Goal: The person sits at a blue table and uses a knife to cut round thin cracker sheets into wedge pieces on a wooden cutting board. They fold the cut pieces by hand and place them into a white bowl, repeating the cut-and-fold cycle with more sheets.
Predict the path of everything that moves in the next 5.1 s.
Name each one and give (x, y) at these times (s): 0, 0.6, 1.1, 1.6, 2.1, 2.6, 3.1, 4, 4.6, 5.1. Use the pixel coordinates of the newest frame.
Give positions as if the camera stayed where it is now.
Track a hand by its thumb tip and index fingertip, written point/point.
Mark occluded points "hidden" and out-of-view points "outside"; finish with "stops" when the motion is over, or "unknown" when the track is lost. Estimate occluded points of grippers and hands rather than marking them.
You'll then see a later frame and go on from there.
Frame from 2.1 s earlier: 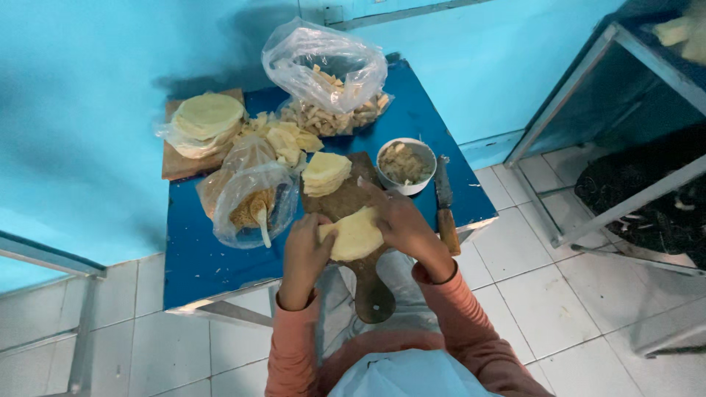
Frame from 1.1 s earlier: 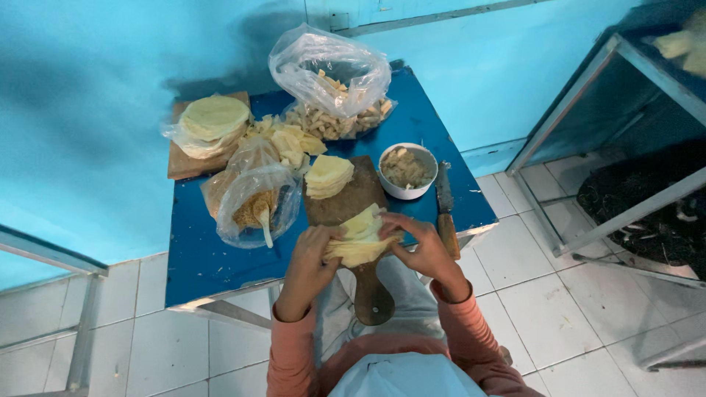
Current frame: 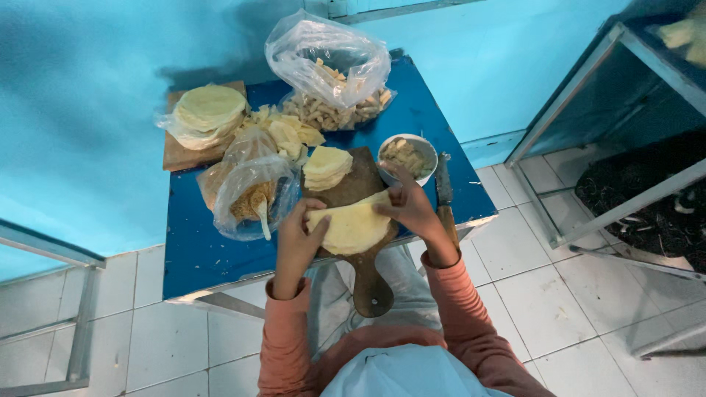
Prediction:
knife with wooden handle: (445, 203) (445, 203) (445, 203) (445, 203) (445, 203) (445, 203) (448, 206) (381, 244) (375, 246) (374, 245)
left hand: (327, 219)/(320, 209) (337, 226)/(330, 211) (357, 234)/(346, 209) (347, 227)/(342, 212) (348, 228)/(343, 218) (367, 250)/(353, 206) (365, 248)/(357, 208) (369, 246)/(351, 220) stops
right hand: (376, 210)/(381, 163) (384, 208)/(388, 172) (381, 203)/(376, 169) (357, 259)/(342, 195) (361, 263)/(343, 192) (425, 223)/(455, 179) (447, 223)/(463, 179) (401, 278)/(396, 246) (393, 282)/(387, 247) (391, 278)/(385, 242)

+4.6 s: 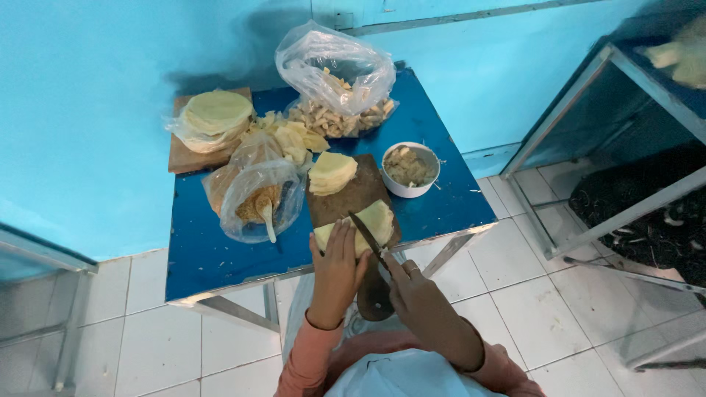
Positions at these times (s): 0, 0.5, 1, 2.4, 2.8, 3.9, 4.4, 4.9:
knife with wooden handle: (377, 251) (377, 250) (377, 251) (368, 241) (368, 243) (371, 249) (373, 248) (419, 279)
stack of thin yellow cracker sheets: (357, 229) (358, 229) (357, 231) (354, 227) (352, 226) (363, 215) stops
left hand: (367, 251)/(352, 227) (363, 252)/(354, 228) (365, 256)/(356, 230) (358, 255)/(357, 242) (355, 252)/(356, 237) (353, 248)/(353, 232) (350, 250)/(352, 230) (348, 243)/(339, 218)
right hand: (393, 288)/(388, 253) (391, 284)/(386, 249) (389, 284)/(383, 251) (380, 265)/(371, 239) (380, 273)/(372, 242) (390, 285)/(379, 251) (390, 284)/(379, 251) (438, 304)/(423, 268)

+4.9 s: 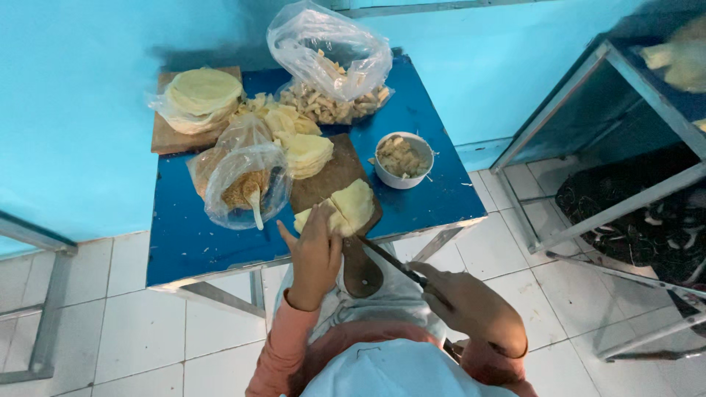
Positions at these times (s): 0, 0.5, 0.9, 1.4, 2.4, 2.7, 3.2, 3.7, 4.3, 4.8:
knife with wooden handle: (406, 270) (394, 243) (393, 244) (404, 237) (447, 215) (441, 210) (438, 200) stops
stack of thin yellow cracker sheets: (353, 205) (353, 205) (353, 205) (353, 205) (353, 205) (355, 206) (356, 206) (359, 219) (338, 215) (337, 217)
wedge-shaped stack of cracker sheets: (317, 219) (330, 220) (330, 221) (322, 210) (316, 137) (311, 150) stops
dark wooden cutting board with handle: (338, 204) (338, 204) (338, 204) (338, 204) (338, 204) (338, 204) (338, 204) (341, 219) stops
left hand: (337, 232)/(328, 206) (327, 215)/(311, 209) (328, 214)/(312, 207) (314, 203)/(315, 191) (322, 159)/(314, 149) (358, 213)/(338, 198) (356, 216)/(341, 197) (353, 222)/(348, 204) (328, 215)/(315, 196) (333, 232)/(323, 217)
right hand: (424, 295)/(411, 259) (403, 264)/(410, 217) (401, 266)/(407, 215) (409, 259)/(424, 210) (441, 234)/(476, 199) (436, 225)/(469, 189) (365, 267)/(388, 229) (364, 297)/(375, 258) (341, 239)/(359, 202) (345, 234)/(362, 198)

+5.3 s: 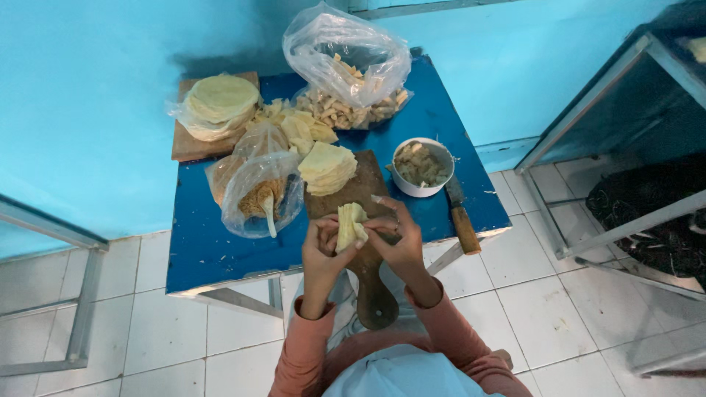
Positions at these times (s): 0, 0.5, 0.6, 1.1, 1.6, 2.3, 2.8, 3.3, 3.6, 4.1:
stack of thin yellow cracker sheets: (351, 226) (344, 228) (342, 229) (314, 228) (325, 229) stops
single thin cracker wedge: hidden hidden (365, 216) (354, 198) stops
left hand: (358, 242)/(339, 224) (338, 239)/(322, 216) (330, 239)/(315, 219) (297, 238)/(288, 224) (308, 239)/(299, 227) stops
right hand: (365, 232)/(377, 199) (361, 223)/(371, 190) (375, 211)/(386, 182) (367, 211)/(357, 179) (381, 203)/(368, 176) (360, 204)/(355, 173) (356, 209)/(348, 176) (354, 202)/(353, 169) (355, 196)/(350, 167) (353, 201)/(346, 169)

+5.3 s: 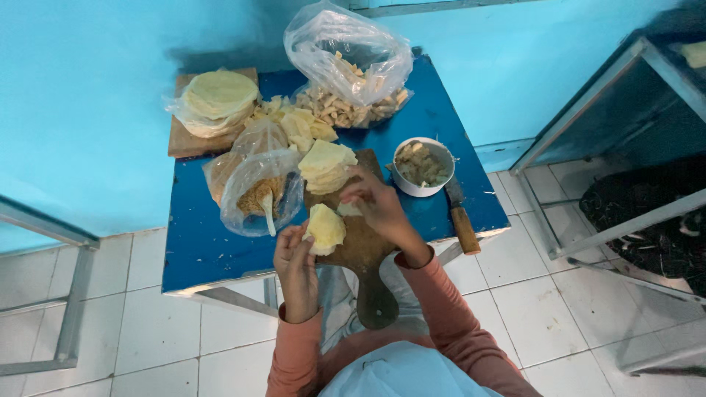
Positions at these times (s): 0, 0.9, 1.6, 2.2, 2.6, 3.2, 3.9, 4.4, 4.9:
stack of thin yellow cracker sheets: (324, 228) (341, 233) (300, 237) (306, 238) (327, 236) (339, 234) (336, 237) (311, 239) (307, 235)
single thin cracker wedge: hidden hidden hidden hidden hidden hidden hidden (385, 193) (358, 210)
left hand: (308, 239)/(299, 228) (329, 239)/(332, 232) (277, 244)/(288, 235) (286, 243)/(293, 231) (310, 244)/(313, 238) (333, 246)/(333, 231) (337, 244)/(327, 234) (296, 246)/(295, 236) (295, 244)/(294, 232)
right hand: (353, 198)/(351, 165) (357, 240)/(364, 222) (360, 215)/(359, 188) (358, 223)/(355, 195) (348, 244)/(358, 211) (349, 246)/(360, 222) (355, 237)/(363, 208) (387, 204)/(394, 188) (365, 235)/(363, 213)

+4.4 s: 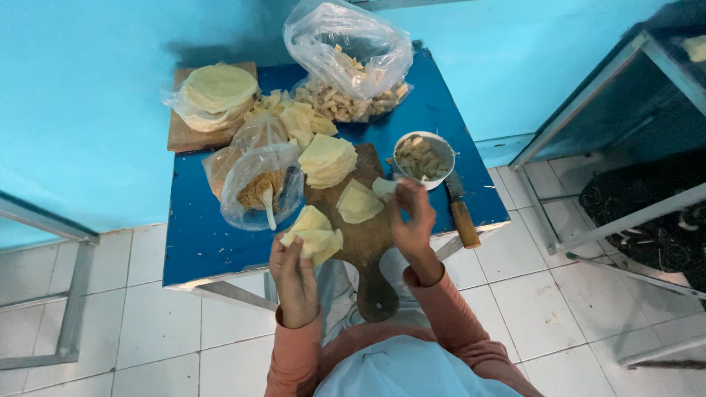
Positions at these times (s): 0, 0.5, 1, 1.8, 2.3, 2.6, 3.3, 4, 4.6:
stack of thin yellow cracker sheets: (311, 234) (307, 230) (303, 221) (316, 225) (319, 217) (309, 220) stops
single thin cracker wedge: (385, 187) (358, 205) (361, 202) hidden hidden hidden hidden hidden hidden
single thin cracker wedge: hidden (328, 248) (331, 250) (358, 210) (376, 225) (371, 232) (368, 243) (369, 242) (369, 250)
left hand: (296, 241)/(295, 230) (295, 239)/(294, 226) (292, 226)/(288, 215) (303, 229)/(294, 216) (313, 210)/(301, 195) (354, 236)/(349, 218) (371, 257)/(358, 244) (363, 255)/(356, 241) (356, 255)/(352, 244)
right hand: (387, 199)/(394, 183) (365, 229)/(363, 208) (341, 248)/(341, 227) (370, 198)/(367, 169) (395, 233)/(407, 209) (388, 243)/(403, 219) (376, 256)/(393, 220) stops

